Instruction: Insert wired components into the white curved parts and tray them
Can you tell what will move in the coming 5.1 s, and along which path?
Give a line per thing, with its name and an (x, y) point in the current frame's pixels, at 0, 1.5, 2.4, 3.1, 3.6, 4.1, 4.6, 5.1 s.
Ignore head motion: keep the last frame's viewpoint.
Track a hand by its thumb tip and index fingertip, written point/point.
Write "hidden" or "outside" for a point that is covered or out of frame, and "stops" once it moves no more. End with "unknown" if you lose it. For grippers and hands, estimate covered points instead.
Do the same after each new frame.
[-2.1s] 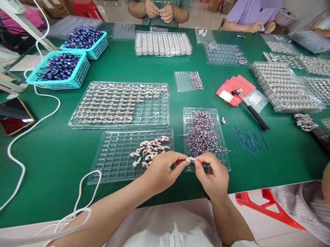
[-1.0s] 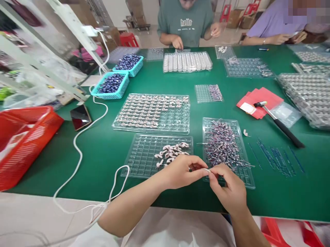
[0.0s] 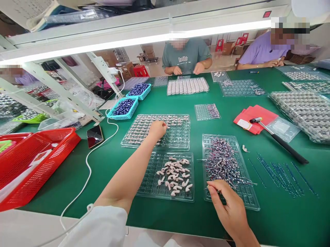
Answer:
white curved plastic part: hidden (199, 178) (196, 185) (191, 180) (192, 181) (191, 179) (189, 176) hidden
left hand: (168, 126)/(166, 125) (200, 180)/(203, 182) (204, 189)/(206, 193) (204, 188)/(203, 194) (207, 190)/(202, 194) (205, 190)/(201, 193) (204, 189)/(203, 182) (203, 187)/(208, 192)
right hand: (212, 190)/(208, 186) (217, 191)/(216, 195) (211, 190)/(210, 193) (210, 192)/(206, 190) (214, 194)/(210, 192) (213, 191)/(210, 193) stops

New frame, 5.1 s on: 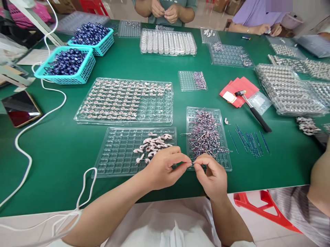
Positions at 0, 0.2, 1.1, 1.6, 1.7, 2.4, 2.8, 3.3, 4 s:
white curved plastic part: hidden hidden (182, 153) (186, 156) (186, 156) (185, 156) (187, 157) (190, 158) (188, 160)
left hand: (187, 162)/(191, 166) (186, 162)/(191, 166) (183, 156)/(194, 147) (188, 159)/(193, 152) (188, 160)/(193, 153) (188, 159)/(193, 152) (188, 158)/(195, 154) (187, 158)/(196, 154) (186, 158)/(198, 152)
right hand: (197, 164)/(195, 167) (197, 164)/(196, 167) (203, 162)/(201, 164) (202, 162)/(201, 162) (202, 162)/(200, 162) (200, 162)/(198, 162) (199, 162)/(196, 161) (195, 162)/(191, 161) (192, 163)/(189, 163)

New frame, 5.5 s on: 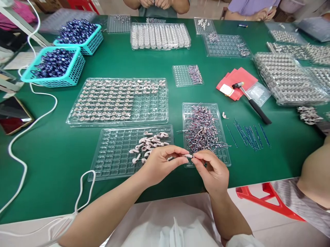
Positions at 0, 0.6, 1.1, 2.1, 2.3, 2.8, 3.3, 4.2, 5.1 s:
left hand: (187, 159)/(189, 155) (187, 160)/(191, 158) (187, 160)/(193, 159) (188, 161)/(188, 155) (184, 156)/(187, 157) (185, 159)/(186, 155) (151, 132)/(152, 130) (148, 91)/(144, 89) (183, 151)/(191, 147)
right hand: (195, 161)/(193, 157) (195, 162)/(192, 158) (194, 162)/(192, 159) (197, 158)/(195, 158) (197, 158)/(194, 159) (194, 160)/(192, 159) (190, 162)/(186, 156) (192, 161)/(188, 158) (208, 161)/(205, 161)

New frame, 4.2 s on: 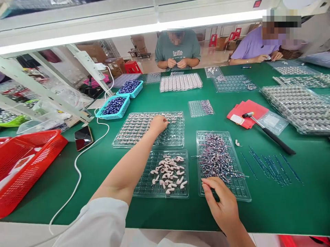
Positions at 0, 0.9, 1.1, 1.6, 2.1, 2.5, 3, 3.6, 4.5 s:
white curved plastic part: hidden (200, 175) (202, 177) (197, 179) (187, 174) (189, 179) stops
thin wired component: hidden hidden hidden (221, 190) (205, 190) (202, 184) (201, 182) (202, 185) (205, 186)
left hand: (168, 121)/(166, 120) (196, 174)/(204, 171) (200, 179)/(204, 181) (197, 180)/(202, 186) (198, 175)/(196, 185) (202, 184)/(199, 191) (200, 182)/(199, 187) (201, 184)/(198, 188) (201, 185)/(198, 191)
right hand: (206, 187)/(202, 183) (222, 190)/(220, 189) (224, 192)/(220, 189) (227, 191)/(225, 194) (212, 195)/(207, 192) (208, 191)/(202, 185) (206, 186)/(202, 184) (207, 189)/(204, 187) (212, 187)/(210, 188)

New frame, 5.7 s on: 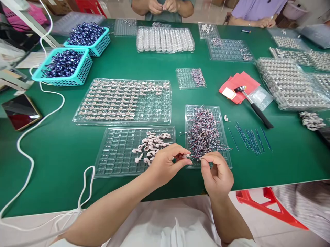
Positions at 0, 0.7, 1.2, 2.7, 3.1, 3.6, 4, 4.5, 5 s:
white curved plastic part: (186, 156) (186, 156) (186, 157) hidden hidden hidden hidden (193, 157) (193, 158)
right hand: (204, 162)/(203, 161) (201, 162)/(200, 161) (197, 161)/(195, 162) outside outside outside (221, 145)/(219, 140) (202, 160)/(200, 157) (201, 161)/(200, 159)

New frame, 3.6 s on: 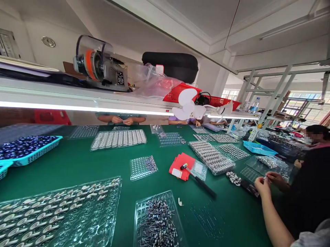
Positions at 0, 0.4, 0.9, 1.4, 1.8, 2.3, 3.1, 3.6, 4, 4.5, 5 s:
right hand: (272, 177)/(282, 182) outside/(172, 243) outside outside outside outside outside outside outside outside outside

